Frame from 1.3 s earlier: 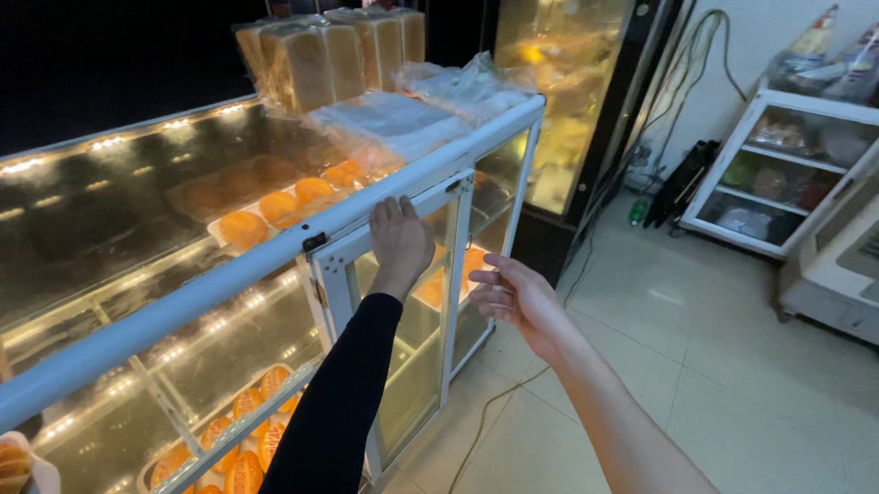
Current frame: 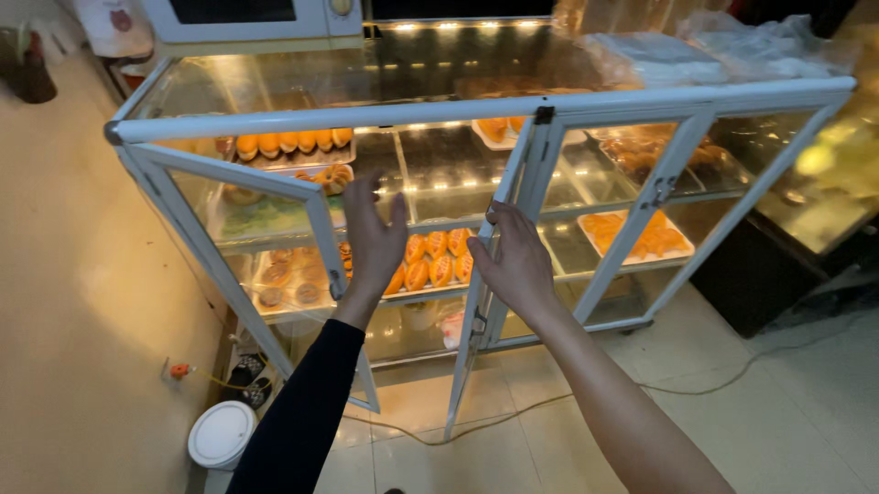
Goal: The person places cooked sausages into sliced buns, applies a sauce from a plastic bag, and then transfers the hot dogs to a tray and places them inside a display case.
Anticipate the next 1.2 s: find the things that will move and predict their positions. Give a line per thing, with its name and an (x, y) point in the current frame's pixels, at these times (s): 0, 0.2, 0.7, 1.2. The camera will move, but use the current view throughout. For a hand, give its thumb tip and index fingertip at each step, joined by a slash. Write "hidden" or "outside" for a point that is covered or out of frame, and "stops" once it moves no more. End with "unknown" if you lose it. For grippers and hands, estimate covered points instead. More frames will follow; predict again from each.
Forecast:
white-framed glass cabinet door: (268, 281) (256, 241) (218, 183) (237, 146)
white-framed glass cabinet door: (490, 274) (464, 254) (396, 203) (411, 176)
left hand: (401, 198)/(382, 173) (315, 175)/(304, 145) (323, 114)/(320, 105) (354, 93)/(345, 68)
right hand: (473, 241)/(491, 217) (430, 205)/(447, 187) (354, 155)/(363, 114) (383, 99)/(407, 62)

